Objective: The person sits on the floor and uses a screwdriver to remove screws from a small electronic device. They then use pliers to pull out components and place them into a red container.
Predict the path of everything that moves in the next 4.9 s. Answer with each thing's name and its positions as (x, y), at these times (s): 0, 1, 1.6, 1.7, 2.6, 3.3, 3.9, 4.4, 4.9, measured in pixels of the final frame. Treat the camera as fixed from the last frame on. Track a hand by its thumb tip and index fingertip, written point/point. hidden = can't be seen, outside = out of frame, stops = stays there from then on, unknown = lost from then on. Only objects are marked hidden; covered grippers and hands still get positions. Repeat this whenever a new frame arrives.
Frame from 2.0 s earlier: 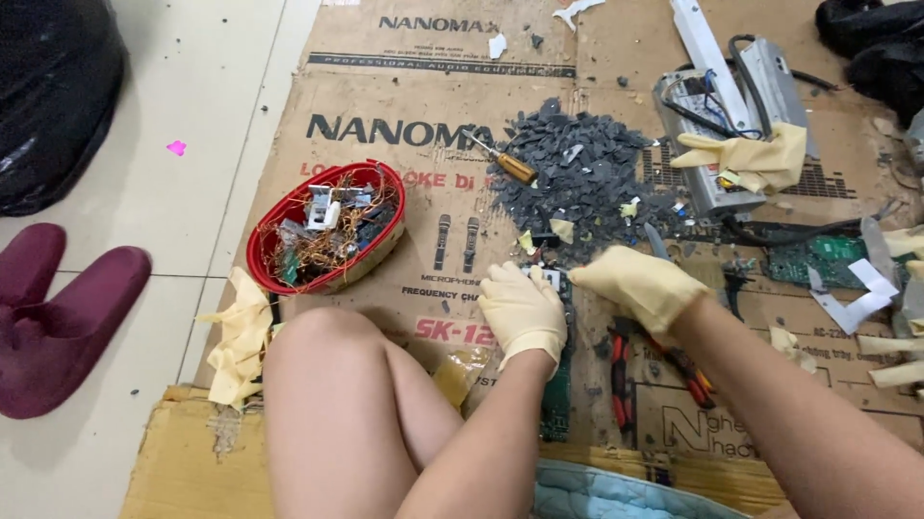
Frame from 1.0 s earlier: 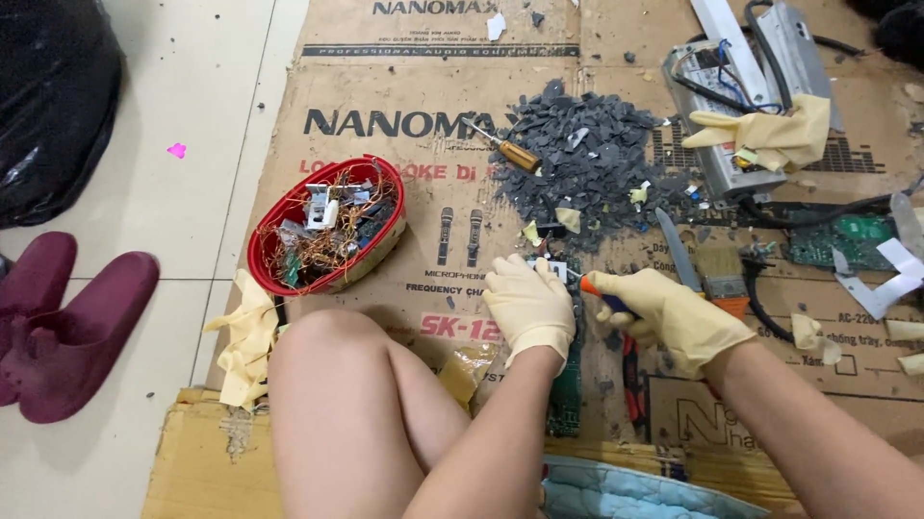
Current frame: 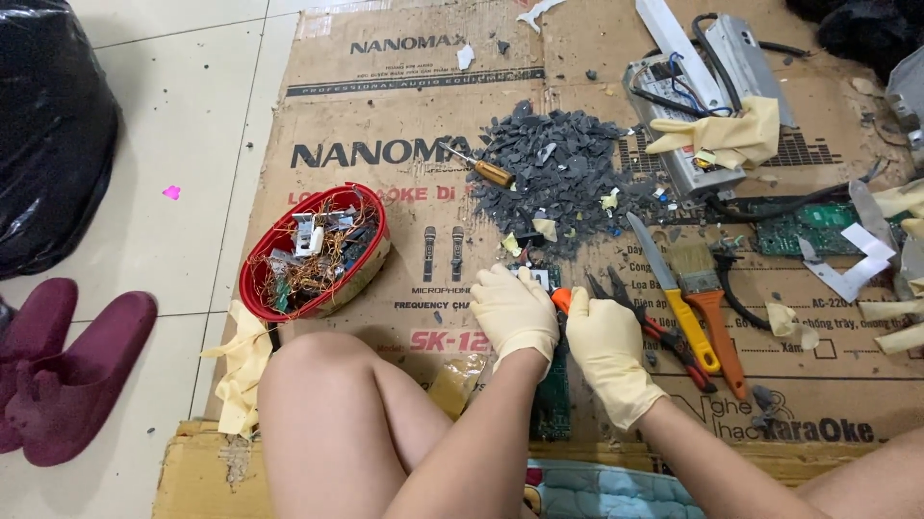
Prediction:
orange and blue screwdriver: (564, 300) (577, 256) (580, 234) (572, 233) (561, 232) (565, 238) (557, 231) stops
right hand: (579, 292)/(582, 323) (567, 258)/(612, 254) (565, 238)/(600, 228) (561, 231)/(571, 232) (543, 239)/(578, 236) (554, 241)/(563, 230) (547, 228)/(585, 224) (548, 236)/(578, 232) (538, 225)/(576, 224)

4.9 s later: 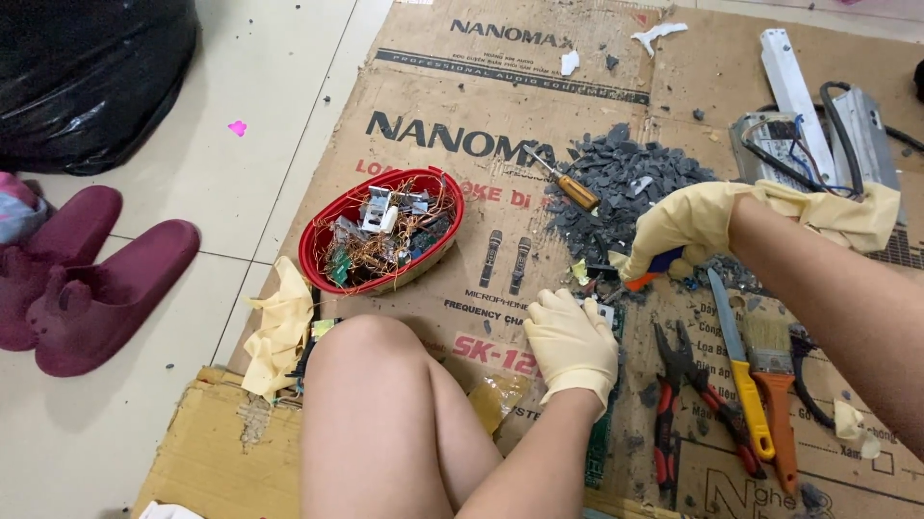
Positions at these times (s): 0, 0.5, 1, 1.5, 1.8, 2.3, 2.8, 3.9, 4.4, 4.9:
orange and blue screwdriver: (642, 278) (646, 303) (650, 301) (654, 300) (651, 278) (640, 299) (642, 292) (632, 309) (618, 305) (651, 323)
green circuit board with metal heat sink: (603, 395) (611, 394) (608, 416) (607, 399) (606, 397) (606, 398) (609, 401) (610, 400) (618, 397) (616, 395)
right hand: (618, 265)/(660, 274) (622, 308)/(669, 322) (607, 323)/(623, 326) (649, 310)/(658, 316) (640, 274)/(653, 273) (626, 299)/(656, 294) (642, 299)/(644, 296) (626, 306)/(628, 309) (609, 303)/(616, 327) (653, 299)/(662, 333)

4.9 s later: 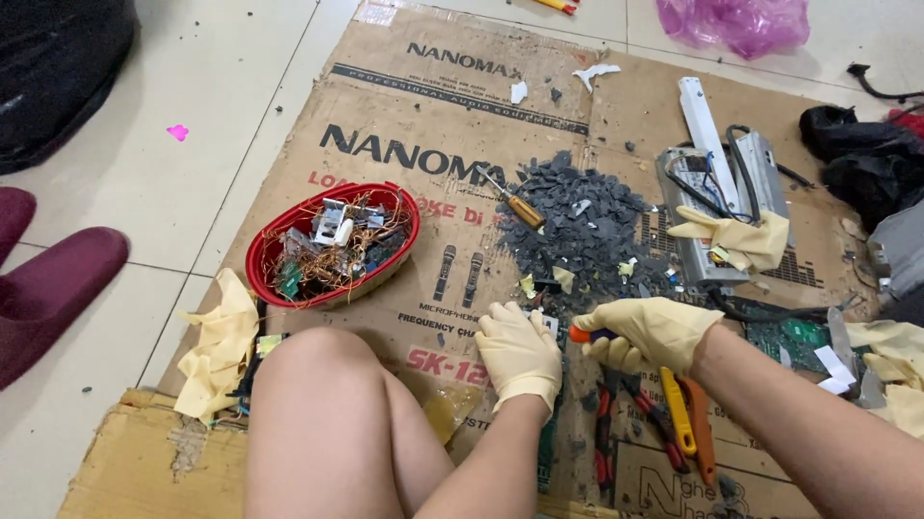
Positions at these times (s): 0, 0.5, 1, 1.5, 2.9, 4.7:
orange and blue screwdriver: (583, 334) (582, 329) (583, 316) (582, 319) (572, 313) (526, 327)
green circuit board with metal heat sink: (552, 404) (552, 404) (551, 400) (551, 401) (550, 404) (538, 458)
right hand: (585, 312)/(593, 343) (583, 311)/(594, 336) (580, 307)/(597, 320) (578, 309)/(594, 330) (569, 310)/(582, 322) (511, 323)/(521, 334)

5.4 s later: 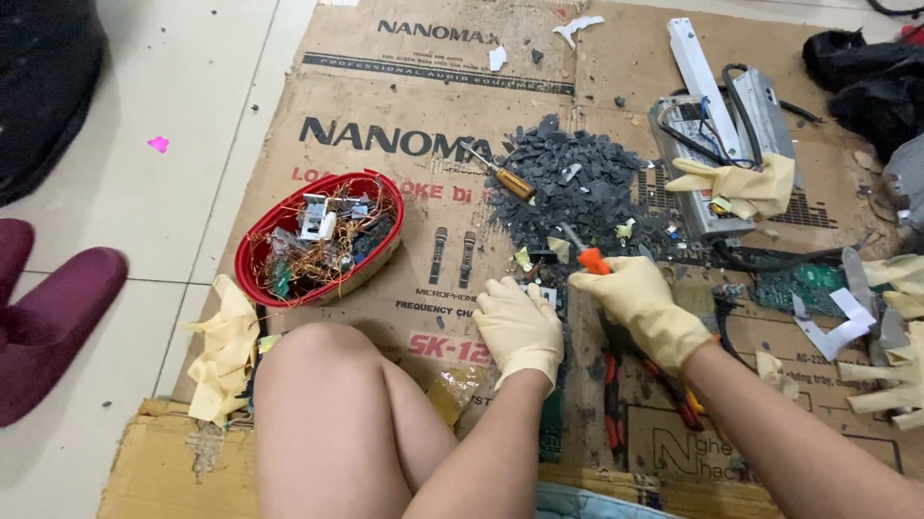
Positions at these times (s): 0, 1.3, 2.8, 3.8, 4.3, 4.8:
orange and blue screwdriver: (593, 262) (584, 269) (564, 272) (566, 277) (572, 276) (594, 267)
green circuit board with metal heat sink: (553, 376) (551, 375) (558, 375) (554, 378) (569, 360) (567, 360)
left hand: (538, 289)/(515, 294) (538, 290)/(514, 295) (540, 286)/(515, 291) (539, 285)/(515, 291) (541, 278)/(524, 284) (551, 272)/(527, 280)
right hand: (577, 280)/(589, 286) (583, 286)/(596, 290) (572, 281)/(594, 283) (567, 292)/(582, 279) (560, 269)/(560, 262) (586, 289)/(589, 289)

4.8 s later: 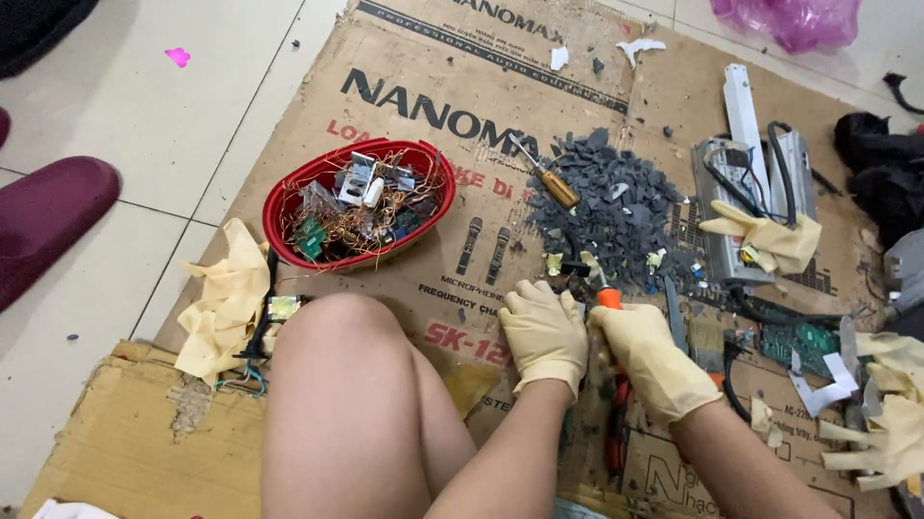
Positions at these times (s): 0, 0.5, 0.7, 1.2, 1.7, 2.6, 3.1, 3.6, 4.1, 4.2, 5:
orange and blue screwdriver: (609, 300) (650, 389) (722, 506) outside outside outside outside outside (594, 492) (586, 484) (606, 496)
green circuit board with metal heat sink: (569, 386) (546, 392) (547, 409) (586, 485) (574, 466) (555, 435) (548, 427) (557, 420) (503, 403) stops
left hand: (572, 296)/(544, 298) (553, 302)/(520, 299) (567, 315)/(518, 325) (672, 417)/(622, 384) (720, 472)/(660, 419) (582, 461)/(514, 415) (585, 418)/(539, 390) (555, 452)/(565, 387) (549, 391)/(524, 375) (536, 382)/(523, 380) (534, 395)/(533, 385)
right hand: (598, 320)/(598, 320) (629, 399)/(629, 402) (710, 498)/(687, 493) outside outside outside outside outside (591, 502)/(586, 492) (582, 496)/(581, 483) (611, 479)/(600, 504)

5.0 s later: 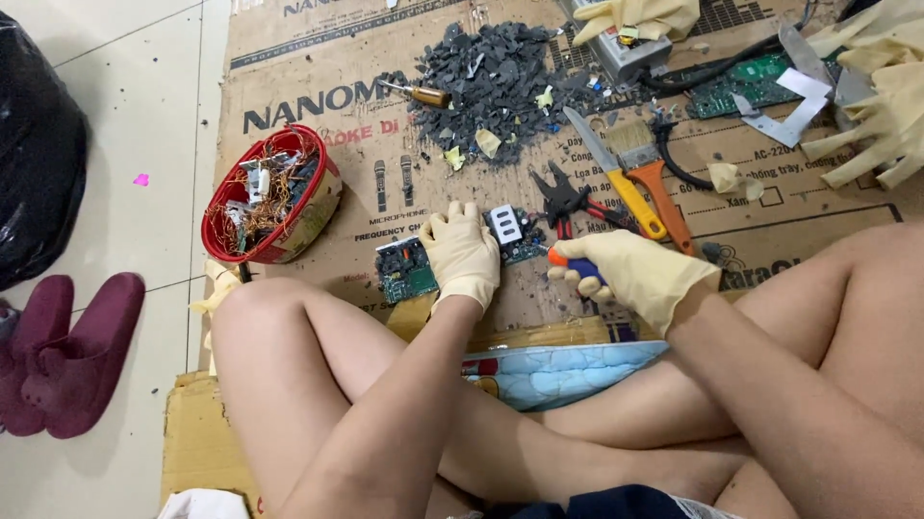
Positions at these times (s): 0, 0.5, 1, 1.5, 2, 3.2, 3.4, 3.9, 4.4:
orange and blue screwdriver: (560, 258) (556, 254) (550, 253) (540, 257) (540, 260) (572, 262) (582, 257) (592, 259) (602, 260)
left hand: (486, 231)/(477, 223) (483, 233)/(475, 224) (482, 230)/(474, 222) (483, 230)/(474, 219) (482, 226)/(472, 219) (517, 214)/(494, 219) (517, 214)/(494, 219) (546, 227)/(495, 218) (548, 230)/(510, 221)
right hand: (552, 242)/(561, 268) (551, 266)/(573, 268) (539, 259)/(563, 278) (533, 258)/(539, 284) (542, 260)/(566, 281) (572, 265)/(579, 284) (580, 262)/(584, 275) (588, 264)/(593, 279) (598, 262)/(600, 276)

